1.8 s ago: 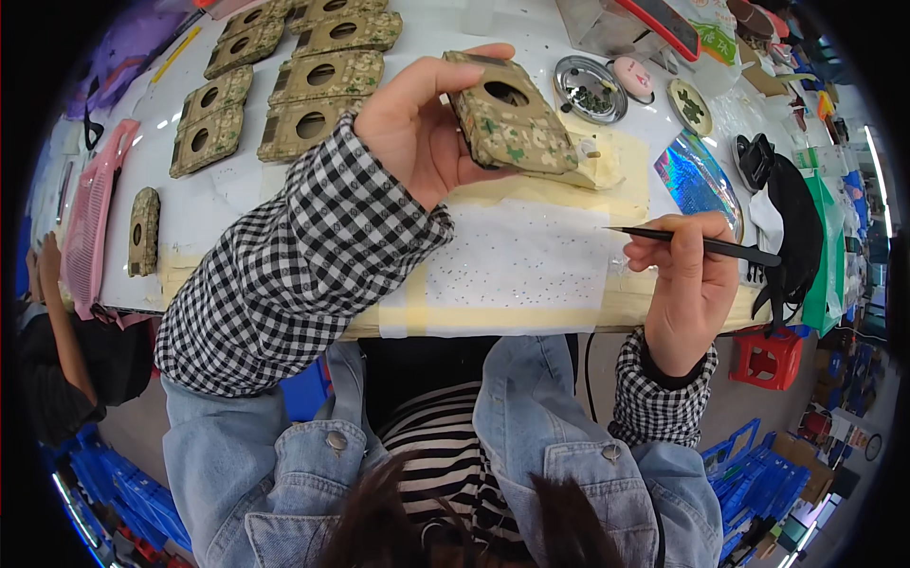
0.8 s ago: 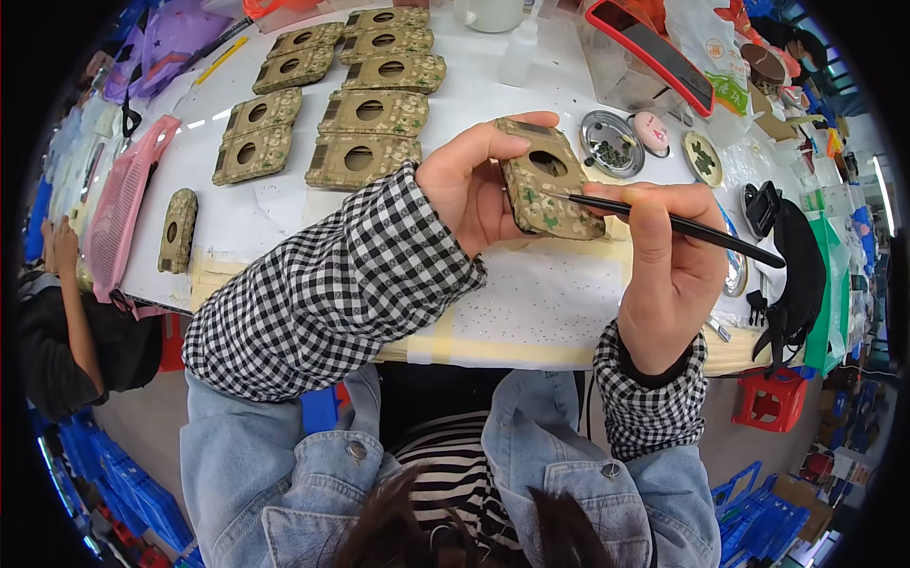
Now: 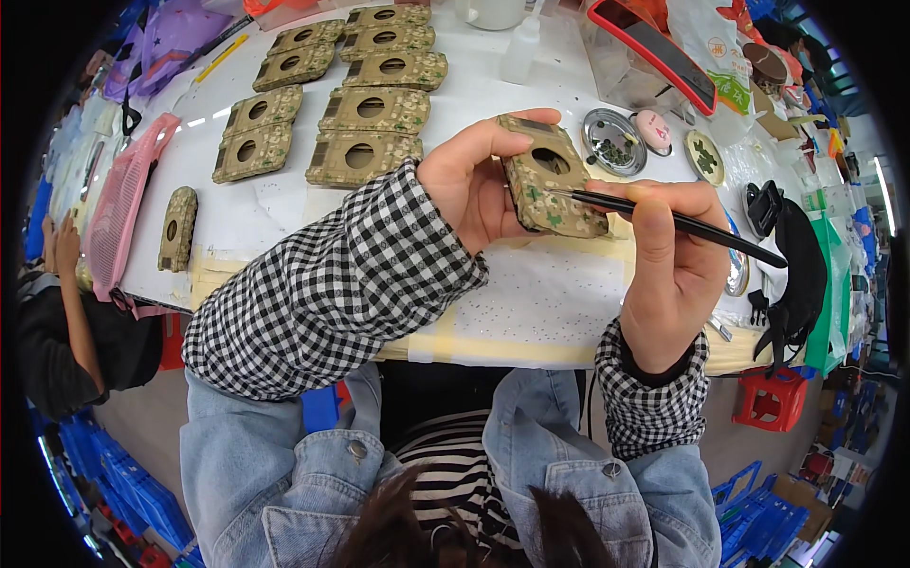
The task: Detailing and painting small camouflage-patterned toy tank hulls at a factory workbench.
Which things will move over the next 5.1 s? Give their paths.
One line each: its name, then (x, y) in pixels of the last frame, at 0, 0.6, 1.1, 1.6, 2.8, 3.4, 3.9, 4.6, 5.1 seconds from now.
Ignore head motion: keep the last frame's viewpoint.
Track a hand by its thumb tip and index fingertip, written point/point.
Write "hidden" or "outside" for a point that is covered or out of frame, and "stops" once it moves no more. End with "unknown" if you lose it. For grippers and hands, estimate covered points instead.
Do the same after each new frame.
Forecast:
right hand: (654, 203)/(637, 202) (633, 209)/(632, 197) (647, 208)/(636, 199) (644, 211)/(632, 202) (649, 207)/(639, 203) (642, 211)/(634, 204) (650, 210)/(635, 204) (641, 211)/(630, 204) (650, 208)/(636, 202)

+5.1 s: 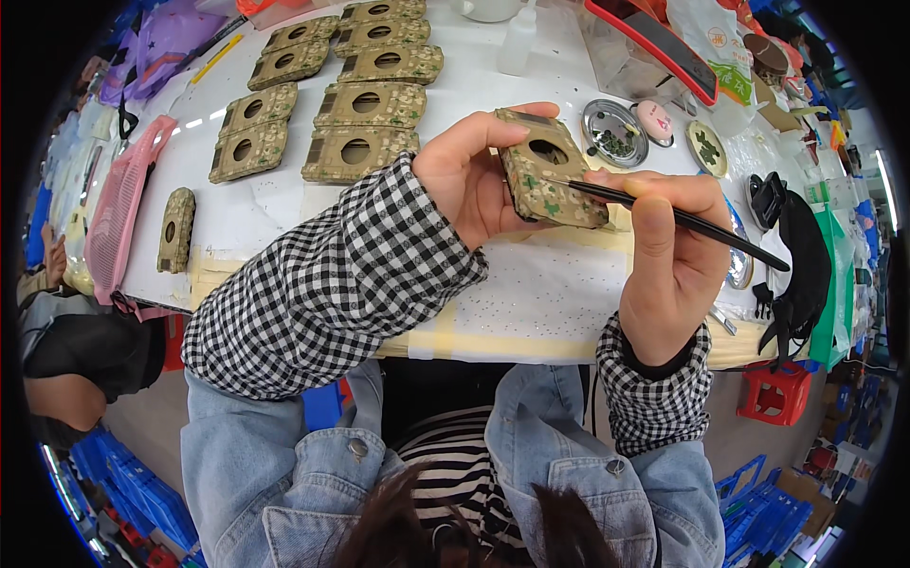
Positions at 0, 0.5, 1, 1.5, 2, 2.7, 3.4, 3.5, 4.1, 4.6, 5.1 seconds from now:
black tweezers: (677, 216) (676, 215) (677, 216) (678, 216) (690, 212) (707, 245) (615, 334) (618, 340) (617, 336) (718, 343) (687, 37)
right hand: (652, 198)/(637, 193) (644, 200)/(631, 191) (643, 201)/(633, 191) (638, 201)/(635, 185) (673, 202)/(664, 178) (680, 232)/(694, 189) (558, 295)/(582, 250) (556, 296)/(580, 252) (555, 295)/(577, 251) (660, 285)/(670, 239) (647, 46)/(672, 29)

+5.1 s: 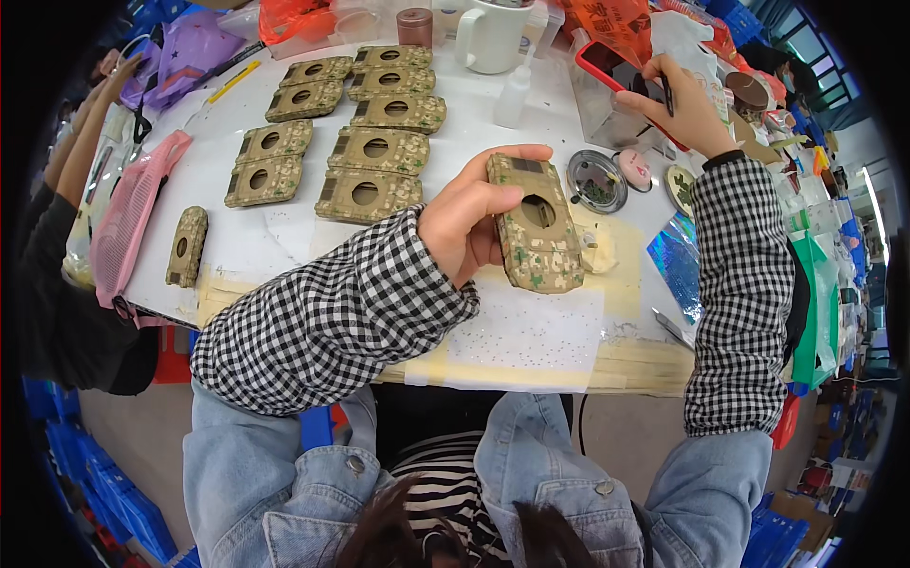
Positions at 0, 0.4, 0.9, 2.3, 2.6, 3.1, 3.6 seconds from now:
black tweezers: (665, 85) (653, 73) (728, 150) (732, 136) (700, 242) (644, 257) (628, 258)
right hand: (628, 96)/(653, 78) (617, 92)/(647, 75) (699, 118)/(694, 121) (711, 103)/(687, 105) (683, 212)/(666, 210) (607, 241)/(615, 214) (593, 245)/(600, 227)

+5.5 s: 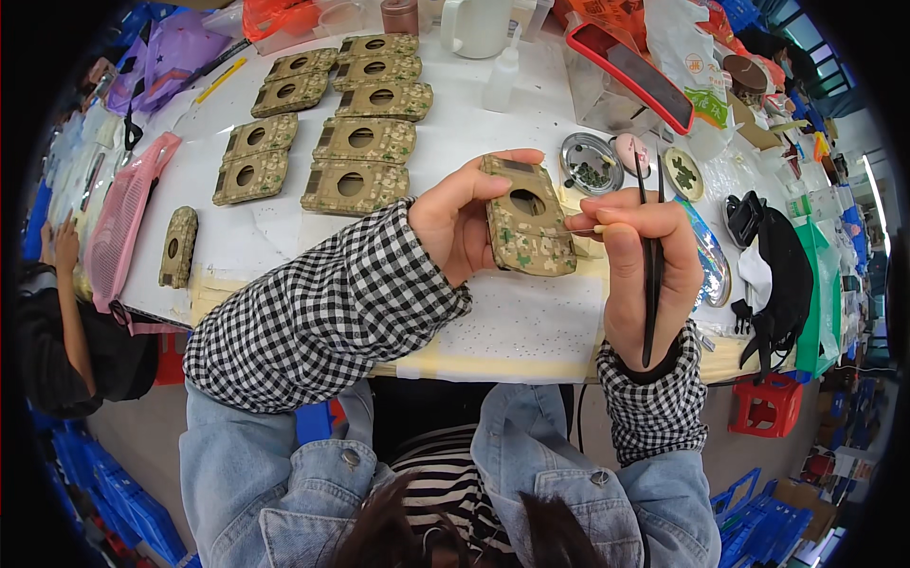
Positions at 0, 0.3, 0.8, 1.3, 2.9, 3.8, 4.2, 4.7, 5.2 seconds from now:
black tweezers: (653, 256) (670, 256) (630, 247) (657, 338) (648, 316) (648, 316) (648, 317) (650, 315) (674, 325)
thin needle applicator: (586, 230) (609, 226) (580, 208) hidden hidden hidden hidden hidden hidden
right hand: (608, 226)/(606, 219) (639, 221)/(630, 213) (600, 216)/(615, 204) (635, 330)/(642, 291) (621, 320)/(616, 322) unknown

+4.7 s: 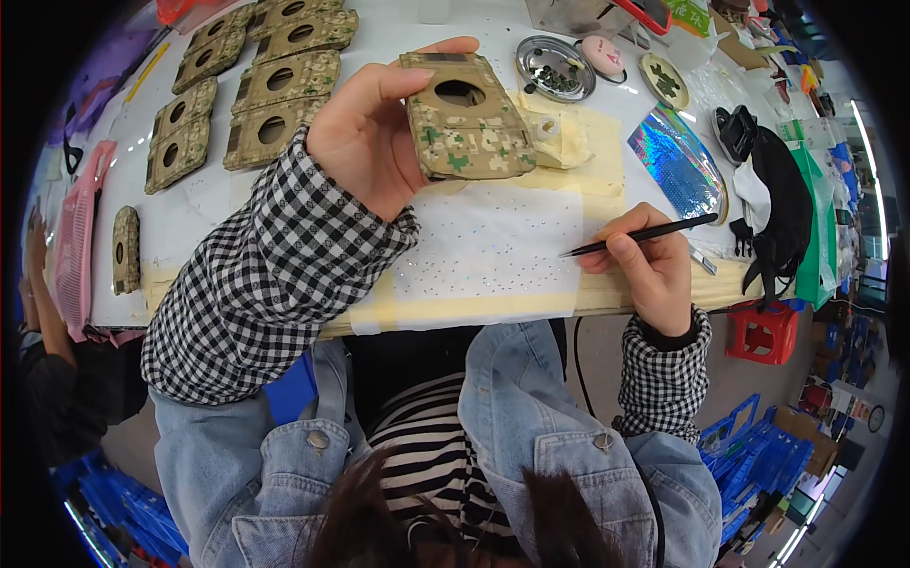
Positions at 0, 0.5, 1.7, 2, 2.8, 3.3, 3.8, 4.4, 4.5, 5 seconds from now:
camouflage toy tank hull: (468, 125) (470, 135) (470, 174) (468, 171) (465, 170) (483, 215) (484, 221) (482, 217) (482, 216) (483, 163)
black tweezers: (643, 234) (675, 245) (679, 194) (672, 185) (679, 205) (650, 173) (644, 176) (641, 173) (641, 173) (691, 201)
right hand: (610, 236)/(608, 240) (640, 242)/(641, 224) (656, 190)/(641, 176) (648, 173)/(631, 163) (632, 204)/(630, 178) (621, 169)/(608, 187) (609, 179)/(598, 197) (609, 174)/(597, 194) (612, 172)/(598, 191) (662, 183)/(636, 174)

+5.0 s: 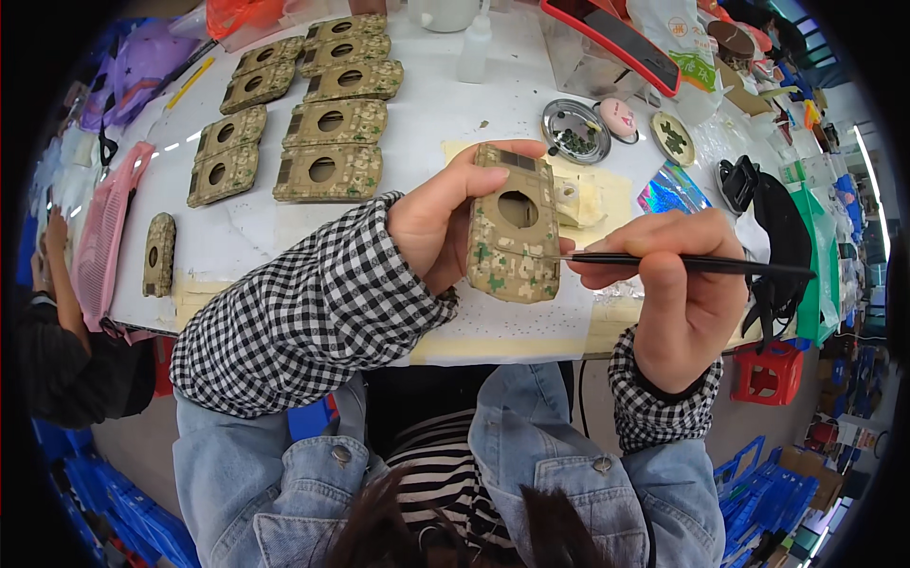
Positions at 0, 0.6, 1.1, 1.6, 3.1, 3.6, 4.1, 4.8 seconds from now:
camouflage toy tank hull: (515, 223) (516, 208) hidden hidden (516, 203) (514, 199) (498, 185) (498, 188)
black tweezers: (682, 263) (662, 260) (659, 263) (660, 263) (658, 256) (677, 249) (647, 231) (700, 252)
thin needle applicator: hidden hidden hidden hidden hidden hidden (582, 182) (619, 186)
left hand: (497, 165)/(543, 153) (493, 144)/(541, 148) unknown
right hand: (659, 250)/(641, 240) (578, 254)/(595, 233) (572, 258)/(592, 232) (574, 260)/(593, 235) (570, 249)/(588, 227) (654, 247)/(642, 205) (613, 194)/(619, 177) (642, 197)/(655, 180)

